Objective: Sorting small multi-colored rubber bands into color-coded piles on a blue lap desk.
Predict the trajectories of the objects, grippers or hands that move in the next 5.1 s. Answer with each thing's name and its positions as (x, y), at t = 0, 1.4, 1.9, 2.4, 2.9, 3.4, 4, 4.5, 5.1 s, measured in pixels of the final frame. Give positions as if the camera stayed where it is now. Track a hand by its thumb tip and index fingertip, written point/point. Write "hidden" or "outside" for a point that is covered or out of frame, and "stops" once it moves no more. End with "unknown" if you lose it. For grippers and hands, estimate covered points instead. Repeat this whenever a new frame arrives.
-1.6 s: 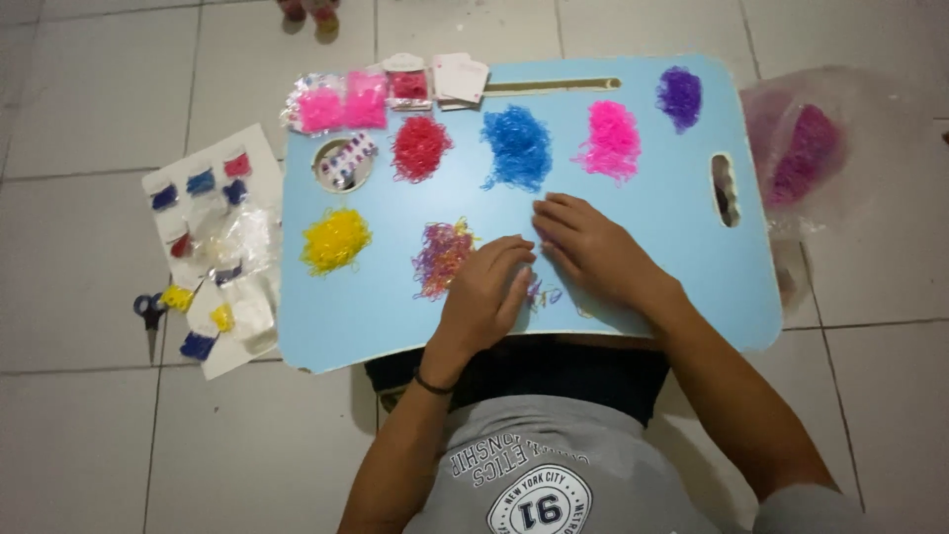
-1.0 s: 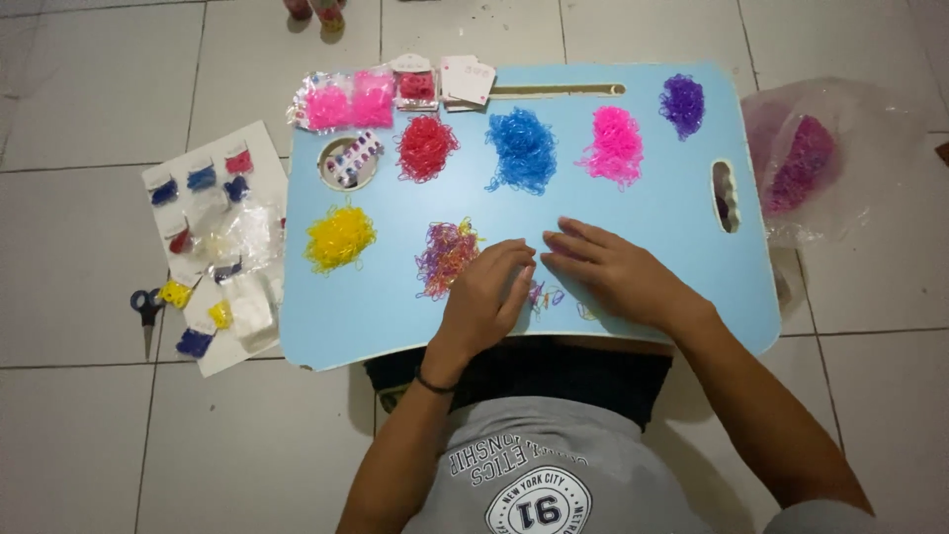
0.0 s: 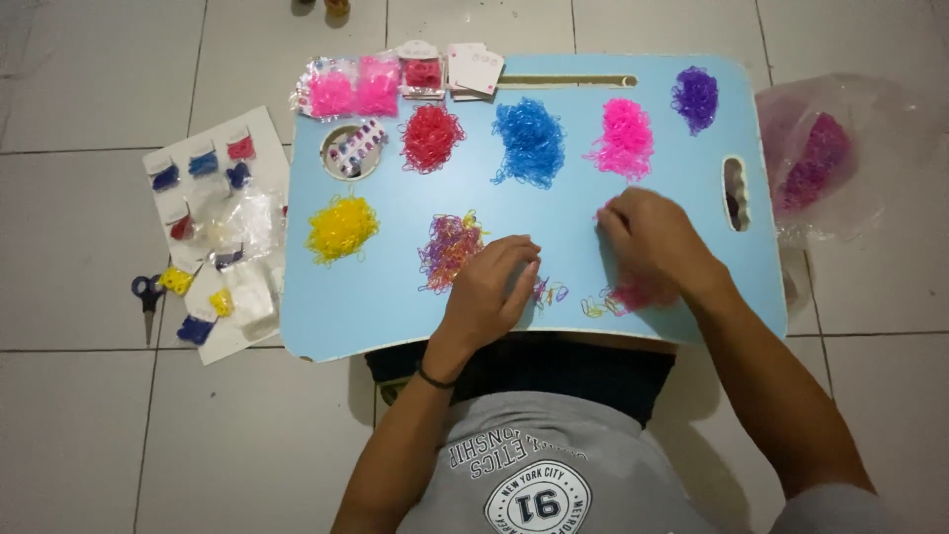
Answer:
mixed pink and multicolored rubber band pile: (632, 295) (632, 295) (641, 289) (645, 282) (641, 281) (645, 275) (647, 275) (647, 276) (652, 283)
left hand: (533, 267)/(536, 262) (535, 270)/(540, 263) (594, 287)/(609, 259) (605, 290)/(623, 256) (609, 295)/(610, 276) (607, 290)/(611, 260) (605, 281)/(605, 262) (602, 273)/(595, 251) (608, 291)/(614, 252)
right hand: (603, 214)/(610, 226) (677, 241)/(662, 226) (625, 293)/(629, 256) (628, 288)/(628, 262) (612, 296)/(610, 260) (610, 289)/(613, 257) (612, 290)/(622, 251) (612, 294)/(622, 267) (628, 281)/(639, 269)

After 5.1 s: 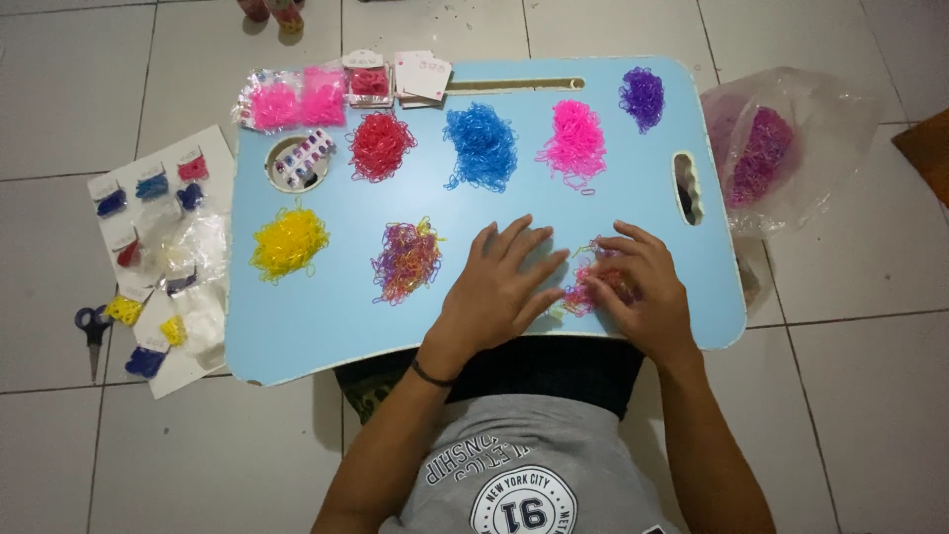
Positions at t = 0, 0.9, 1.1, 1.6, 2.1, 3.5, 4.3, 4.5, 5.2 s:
left hand: (562, 293)/(565, 253) (545, 277)/(557, 251) (545, 276)/(557, 242) (545, 276)/(539, 271) (560, 293)/(564, 260) (557, 294)/(559, 273) (568, 308)/(556, 291) (571, 309)/(571, 277) (561, 297)/(548, 289)
right hand: (582, 282)/(591, 269) (576, 285)/(578, 261) (576, 286)/(577, 262) (578, 284)/(579, 261) (578, 282)/(579, 252) (592, 278)/(588, 273) (595, 281)/(580, 278) (599, 278)/(583, 276) (589, 288)/(576, 286)

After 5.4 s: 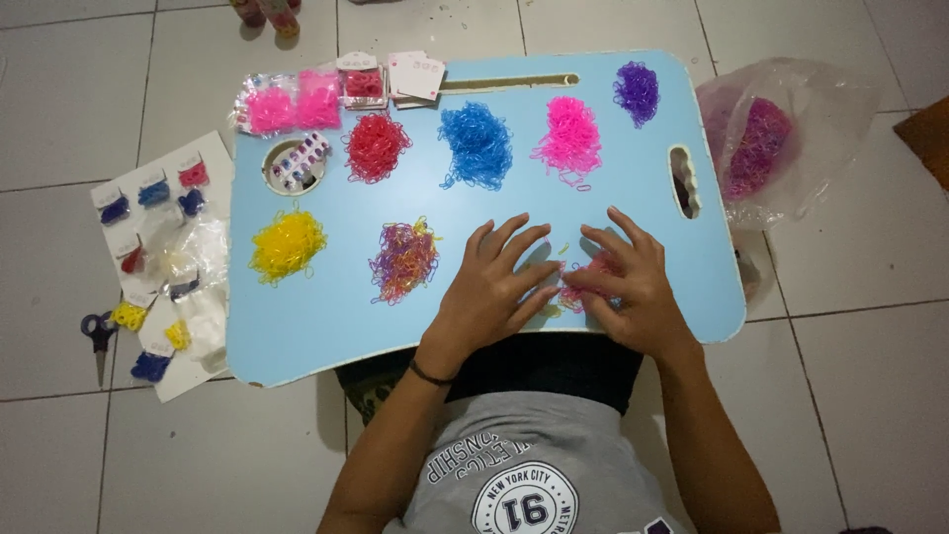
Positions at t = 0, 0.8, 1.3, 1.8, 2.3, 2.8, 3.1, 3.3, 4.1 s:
left hand: (557, 289)/(555, 268) (552, 282)/(550, 259) (551, 280)/(552, 254) (537, 270)/(546, 240) (537, 289)/(559, 269) (541, 293)/(557, 283) (539, 289)/(549, 276) (537, 282)/(556, 262) (546, 286)/(556, 270)
right hand: (581, 288)/(565, 282) (583, 286)/(569, 281) (585, 281)/(568, 272) (563, 296)/(555, 266) (598, 265)/(585, 264) (592, 275)/(575, 277) (585, 275)/(569, 266) (580, 282)/(563, 279) (559, 294)/(551, 258)

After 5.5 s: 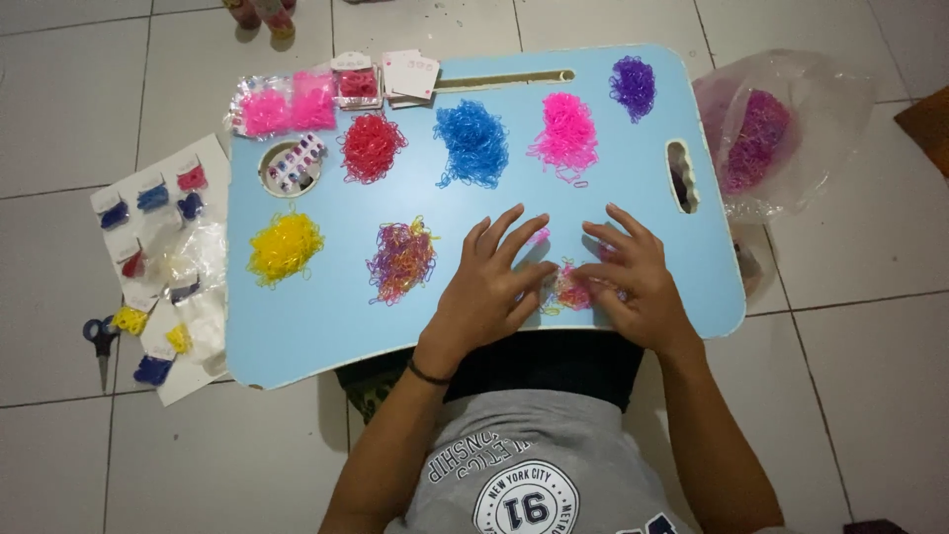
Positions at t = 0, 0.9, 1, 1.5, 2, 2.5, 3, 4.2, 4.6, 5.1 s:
left hand: (537, 284)/(552, 268) (550, 291)/(559, 277) (551, 288)/(555, 273) (549, 292)/(554, 281) (550, 290)/(551, 280) (554, 294)/(560, 269) (549, 286)/(553, 273) stops

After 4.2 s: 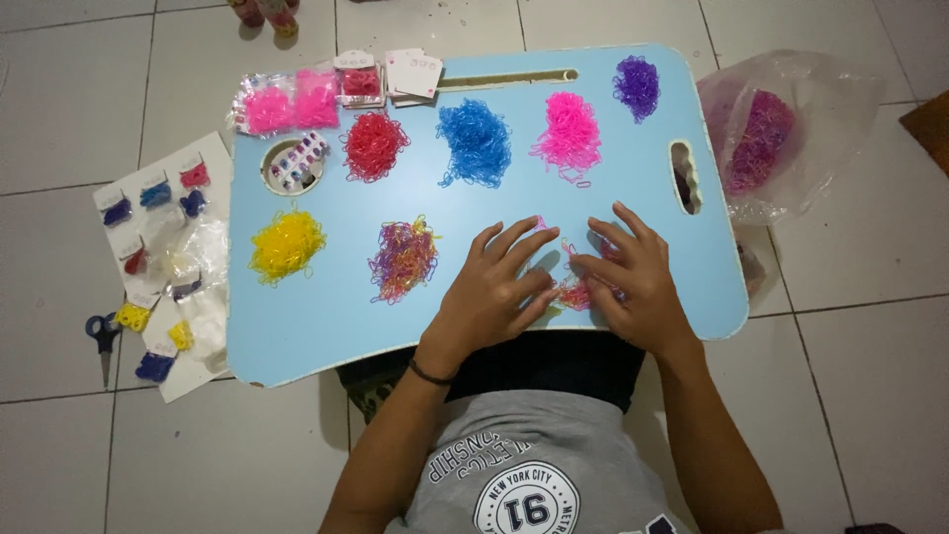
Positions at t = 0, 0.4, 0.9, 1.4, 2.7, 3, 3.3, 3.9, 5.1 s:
left hand: (556, 292)/(547, 283) (560, 292)/(560, 267) (558, 285)/(560, 251) (563, 290)/(564, 263) (556, 283)/(563, 251) (556, 283)/(557, 251) (555, 283)/(556, 258) (556, 284)/(544, 276) (558, 293)/(547, 280)
right hand: (593, 276)/(569, 262) (590, 279)/(576, 280) (592, 270)/(576, 262) (585, 273)/(565, 249) (585, 277)/(572, 268) (579, 280)/(565, 272) (591, 272)/(575, 267) (617, 266)/(596, 271) (599, 277)/(577, 276)

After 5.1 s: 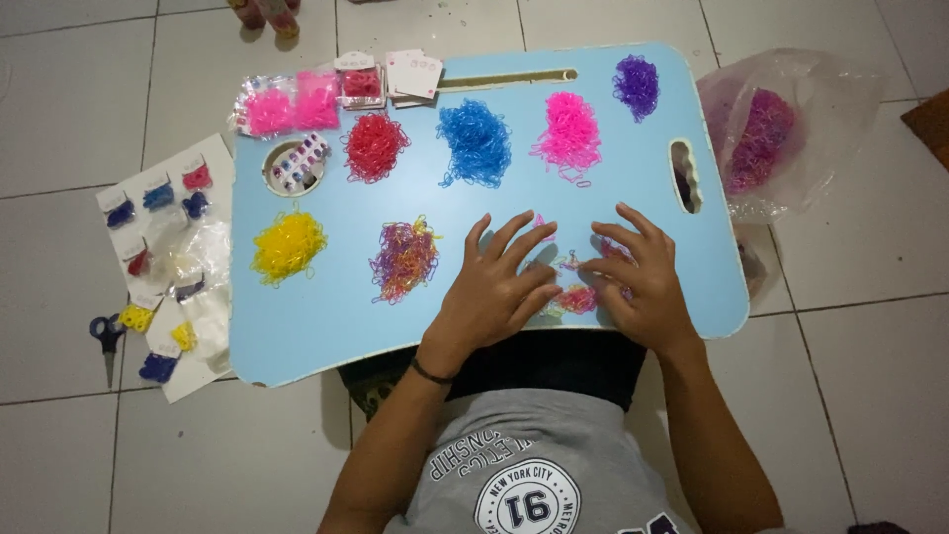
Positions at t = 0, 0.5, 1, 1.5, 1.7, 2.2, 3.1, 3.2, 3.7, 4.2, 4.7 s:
left hand: (559, 290)/(548, 277) (565, 292)/(560, 271) (565, 294)/(565, 263) (560, 284)/(556, 261) (568, 310)/(557, 294) (558, 291)/(548, 285) (552, 280)/(543, 273) (558, 283)/(552, 269) (555, 284)/(546, 275) (558, 285)/(554, 265) (547, 276)/(549, 261)
right hand: (600, 273)/(578, 272) (601, 267)/(576, 262) (596, 271)/(571, 261) (585, 274)/(562, 253) (591, 273)/(573, 258) (593, 278)/(574, 281) (586, 284)/(564, 271) (581, 289)/(560, 281) (583, 285)/(557, 270) (576, 282)/(558, 248) (588, 279)/(575, 257)

